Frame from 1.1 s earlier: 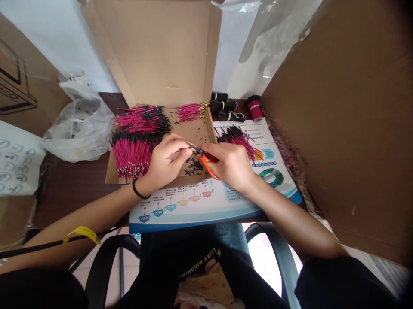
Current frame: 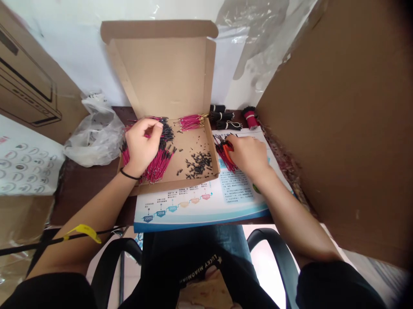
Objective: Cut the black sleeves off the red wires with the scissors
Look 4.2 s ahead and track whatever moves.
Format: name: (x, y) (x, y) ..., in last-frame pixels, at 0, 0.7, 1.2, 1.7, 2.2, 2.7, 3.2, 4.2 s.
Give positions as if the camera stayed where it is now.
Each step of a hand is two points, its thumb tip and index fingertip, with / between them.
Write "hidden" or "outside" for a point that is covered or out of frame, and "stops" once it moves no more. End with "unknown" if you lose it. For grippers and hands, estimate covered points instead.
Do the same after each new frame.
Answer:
orange-handled scissors: (225, 150) (214, 157) (211, 157) (211, 158) (208, 160) (206, 160) (202, 163) (205, 163)
red wire with black sleeve: hidden hidden (171, 146) (188, 151) (191, 152) (191, 152) (187, 151) (187, 151)
left hand: (160, 125)/(163, 127) (171, 151)/(169, 154) (174, 144)/(174, 147) (190, 149)/(189, 153) (194, 151)/(194, 155) (195, 156)/(194, 155) (192, 153)/(189, 156) (192, 154)/(192, 153)
right hand: (231, 145)/(230, 145) (214, 154)/(213, 154) (212, 156)/(212, 155) (205, 158)/(203, 148) (201, 163)/(201, 154) (199, 162)/(201, 157) (194, 164)/(197, 159) (198, 162)/(199, 150)

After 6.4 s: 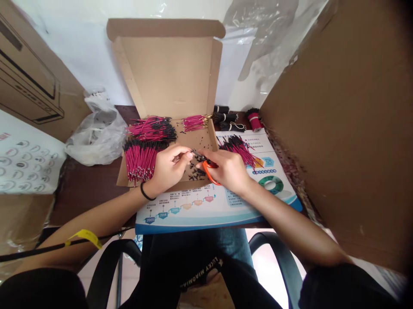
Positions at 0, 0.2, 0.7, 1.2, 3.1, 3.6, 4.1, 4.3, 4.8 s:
orange-handled scissors: (206, 164) (207, 164) (208, 164) (207, 163) hidden hidden (222, 133) (205, 153) (207, 155)
red wire with black sleeve: (188, 152) (189, 154) (189, 152) (188, 151) (188, 151) (190, 152) (186, 145) stops
left hand: (191, 152)/(191, 156) (190, 152)/(194, 157) (191, 152)/(195, 157) (193, 153)/(192, 154) (190, 149)/(193, 158) (190, 149)/(194, 159) (186, 144)/(192, 150) stops

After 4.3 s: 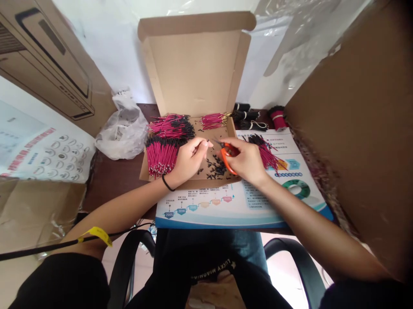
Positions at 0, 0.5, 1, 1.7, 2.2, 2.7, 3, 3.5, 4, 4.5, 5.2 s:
orange-handled scissors: (225, 152) (228, 155) (224, 156) (223, 158) (222, 158) (222, 159) (222, 160) (223, 158) (219, 159) (218, 161) (216, 162)
right hand: (218, 151)/(216, 141) (219, 154)/(224, 149) (216, 155)/(220, 151) (215, 157)/(218, 151) stops

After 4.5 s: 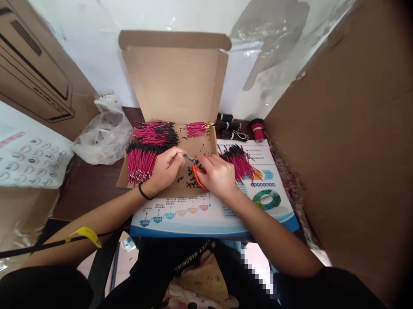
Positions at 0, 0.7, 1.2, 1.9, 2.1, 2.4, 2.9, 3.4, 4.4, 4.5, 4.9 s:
orange-handled scissors: (197, 168) (196, 169) (200, 167) (201, 169) (200, 168) (202, 169) (202, 166) (205, 165) (207, 152) stops
red wire with black sleeve: (181, 154) (184, 157) (184, 153) (186, 158) (184, 156) (183, 159) (186, 154) (186, 157) (189, 157) (189, 157) (192, 159)
left hand: (184, 151)/(187, 156) (184, 153)/(188, 157) (187, 155)/(189, 159) (190, 158)/(190, 160) (189, 158)/(188, 162) (190, 159)/(186, 172) (191, 156)/(188, 156) (190, 156)/(188, 167) (190, 157)/(193, 164) (190, 157)/(193, 165) (191, 161)/(193, 168)
right hand: (200, 161)/(197, 155) (198, 165)/(196, 158) (193, 165)/(195, 158) (191, 167)/(196, 156) (191, 167)/(196, 157) (193, 169)/(194, 158) (195, 164)/(198, 154) (199, 162)/(198, 152) (210, 156)/(203, 147) (211, 153)/(202, 151) (198, 160)/(192, 161)

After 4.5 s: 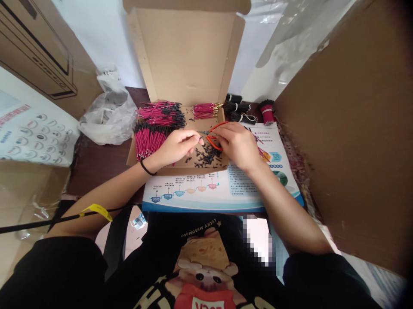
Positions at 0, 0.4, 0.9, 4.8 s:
right hand: (220, 135)/(210, 133) (208, 140)/(201, 142) (208, 141)/(201, 143) (219, 133)/(214, 124)

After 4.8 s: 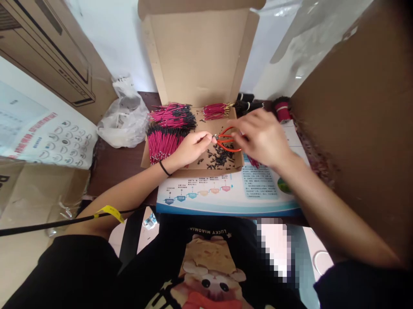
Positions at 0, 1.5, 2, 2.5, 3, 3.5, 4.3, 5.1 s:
orange-handled scissors: (225, 138) (232, 146) (227, 153) (233, 149) (233, 154) (232, 156) (233, 157) (232, 159)
red wire with black sleeve: (212, 137) (208, 133) (212, 138) (204, 140) (205, 147) (205, 148) (206, 150) (207, 151)
left hand: (212, 135)/(215, 144) (212, 136)/(208, 137) (218, 141)/(214, 142) (208, 142)/(213, 144) (211, 148)/(214, 148) (208, 152)/(209, 152) stops
right hand: (232, 133)/(227, 124) (230, 149)/(228, 137) (223, 156)/(222, 144) (235, 148)/(230, 138) (235, 150)/(228, 144) (233, 153)/(227, 147) (234, 151)/(231, 152) (233, 156)/(227, 151)

